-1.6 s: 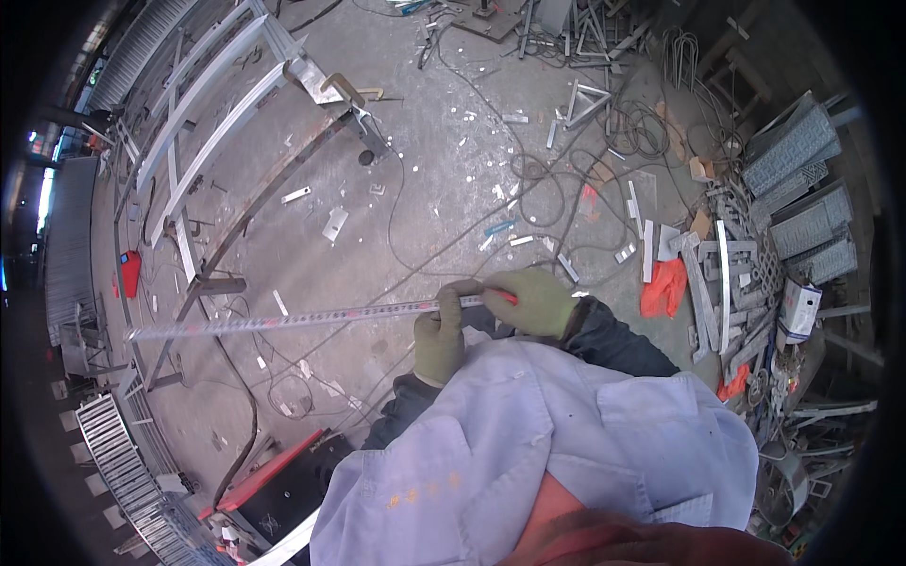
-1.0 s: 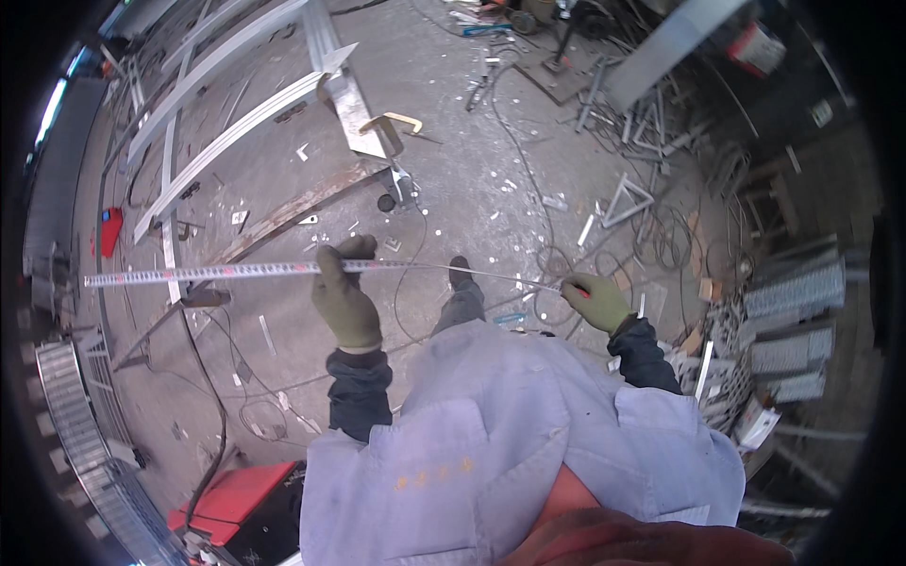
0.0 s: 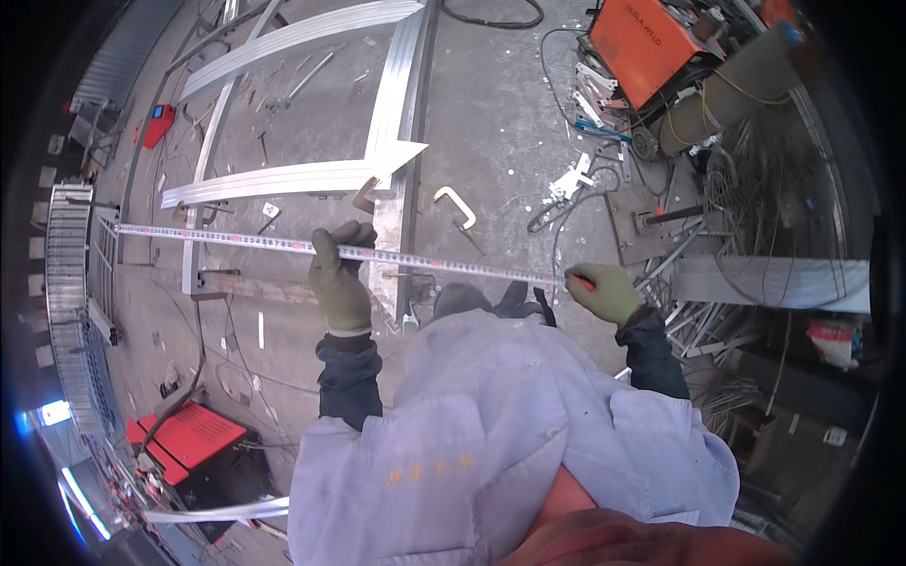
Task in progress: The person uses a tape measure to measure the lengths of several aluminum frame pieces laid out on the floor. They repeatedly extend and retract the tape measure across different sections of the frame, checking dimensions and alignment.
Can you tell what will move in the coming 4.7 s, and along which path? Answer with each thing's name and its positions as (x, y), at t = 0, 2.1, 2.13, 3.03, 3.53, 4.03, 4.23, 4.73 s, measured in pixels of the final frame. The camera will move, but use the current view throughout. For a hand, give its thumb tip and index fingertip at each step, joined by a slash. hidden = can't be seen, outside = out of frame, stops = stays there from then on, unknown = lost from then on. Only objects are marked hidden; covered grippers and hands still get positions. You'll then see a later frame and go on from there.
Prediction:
red tape measure with white blade: (578, 283) outside outside outside (406, 2) stops
left hand: (317, 236)/(351, 226) (365, 89)/(367, 92) (365, 90)/(367, 92) (405, 61)/(414, 69) (397, 39)/(404, 46) (399, 39)/(407, 45) (400, 38)/(407, 44) (409, 42)/(417, 46)
right hand: (572, 283)/(572, 276) outside outside outside (402, 1)/(406, 3) stops

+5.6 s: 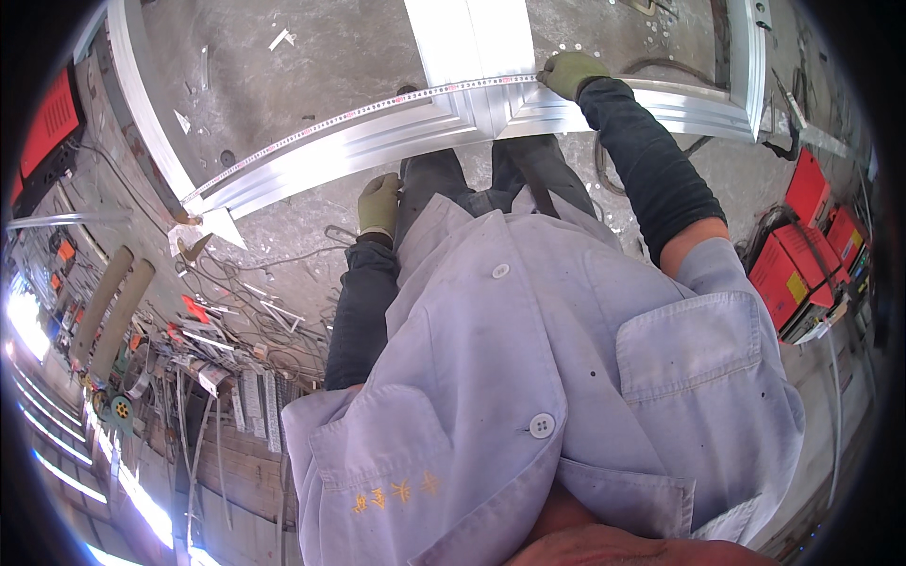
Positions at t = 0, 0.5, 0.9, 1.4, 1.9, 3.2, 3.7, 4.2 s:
red tape measure with white blade: (544, 78) (543, 77) (543, 76) (543, 77) (543, 77) (556, 72) (573, 85) (567, 85)
left hand: (393, 176)/(398, 179) (391, 178)/(396, 179) (394, 178)/(397, 178) (395, 177)/(400, 178) (393, 175)/(400, 177) (320, 138)/(347, 133) (259, 145)/(295, 128) (277, 136)/(290, 123)
right hand: (541, 75)/(549, 72) (541, 75)/(549, 71) (541, 74)/(549, 70) (539, 76)/(548, 73) (540, 75)/(549, 71) (552, 76)/(561, 71) (567, 85)/(579, 84) (571, 81)/(583, 76)

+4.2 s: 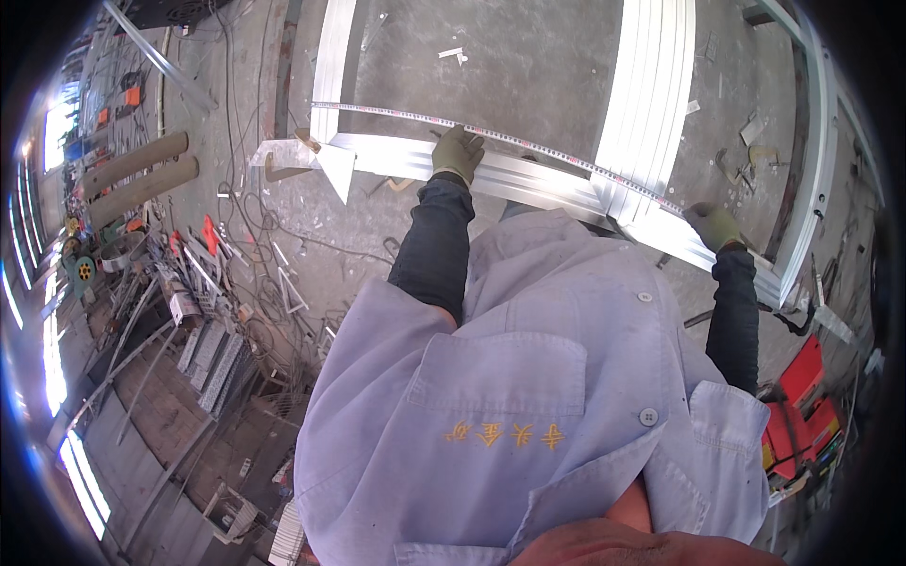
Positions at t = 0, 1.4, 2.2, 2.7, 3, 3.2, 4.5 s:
red tape measure with white blade: (688, 215) (655, 217) (653, 216) (653, 212) (658, 214) (660, 214) (672, 283)
left hand: (454, 127)/(463, 125) (441, 188)/(440, 186) (471, 190)/(471, 187) (476, 202)/(478, 204) (487, 203)/(485, 199) (485, 214)/(484, 208) (508, 65)/(526, 65)
right hand: (687, 214)/(692, 215) (659, 216)/(662, 217) (662, 214)/(662, 214) (658, 210)/(660, 211) (660, 211)/(667, 210) (660, 213)/(667, 211) (655, 269)/(662, 257)

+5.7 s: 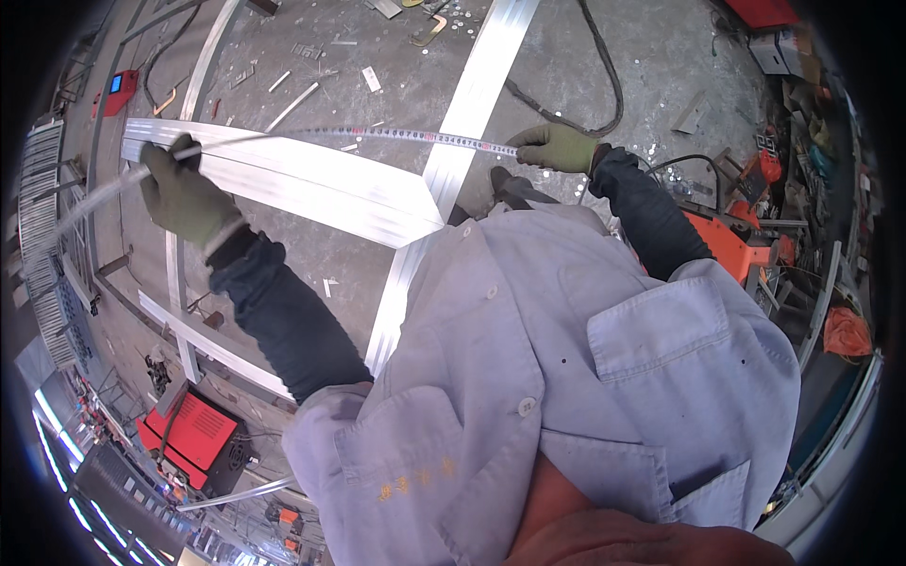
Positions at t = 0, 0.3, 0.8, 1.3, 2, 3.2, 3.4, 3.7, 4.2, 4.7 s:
red tape measure with white blade: (524, 153) (466, 184) (462, 196) (412, 240) (400, 290) (413, 253) stops
left hand: (154, 140)/(169, 135) outside (460, 167)/(464, 168) (420, 220)/(422, 219) (401, 261)/(407, 270) (405, 238)/(407, 249) stops
right hand: (519, 158)/(512, 155) (449, 162)/(441, 164) (452, 168)/(439, 175) (447, 133)/(440, 138) (448, 121)/(444, 123) (545, 146)/(547, 153) (543, 149)/(544, 154) stops

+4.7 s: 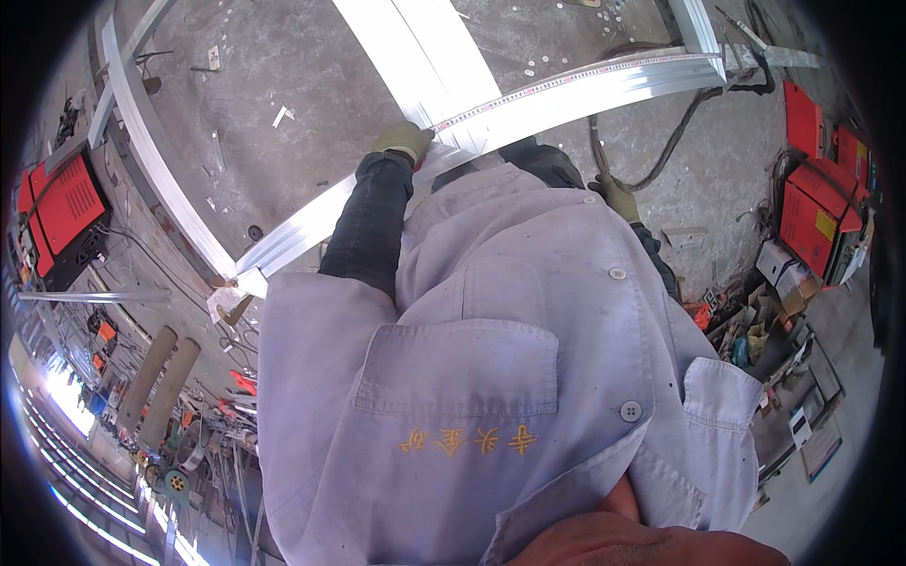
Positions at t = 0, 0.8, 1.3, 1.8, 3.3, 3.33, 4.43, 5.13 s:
right hand: (601, 175)/(595, 177) (599, 175)/(594, 178) (598, 176)/(594, 178) (598, 177)/(592, 179) (598, 176)/(591, 178) (598, 175)/(591, 177) (468, 104)/(486, 106) (469, 105)/(487, 105)

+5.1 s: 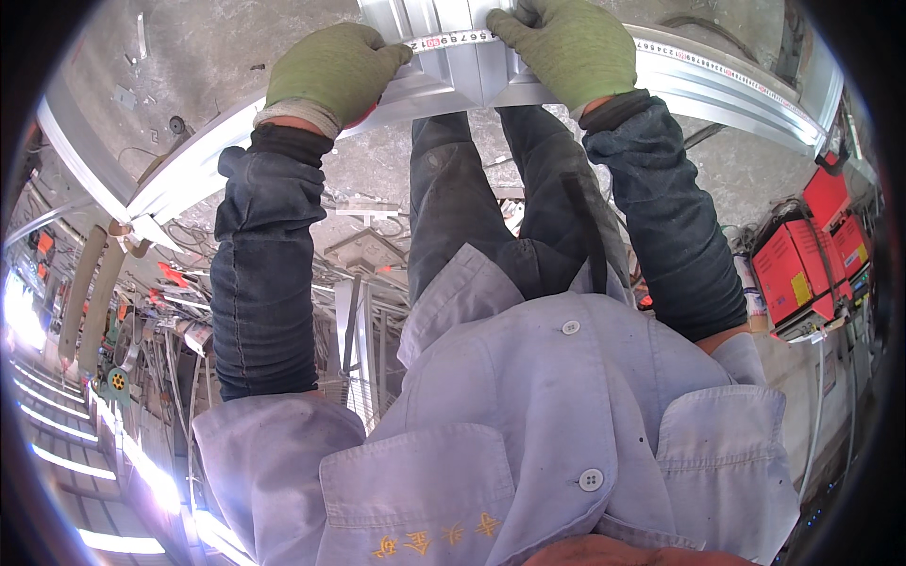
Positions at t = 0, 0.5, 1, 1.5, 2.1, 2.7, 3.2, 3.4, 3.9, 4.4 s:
red tape measure with white blade: (371, 91) (368, 110) (415, 220) (611, 255) (599, 214) (643, 98) (706, 125) (702, 109) (629, 49) (621, 42)
left hand: (404, 52)/(374, 60) (408, 74)/(383, 82) (452, 184)/(441, 173) (729, 185)/(666, 145) (472, 110)/(496, 61) (346, 56)/(356, 34) (428, 35)/(471, 48) (444, 22)/(476, 30) (459, 88)/(461, 89) (478, 60)/(453, 30)
right hand: (500, 16)/(531, 27) (514, 33)/(539, 46) (754, 143)/(714, 113) unknown

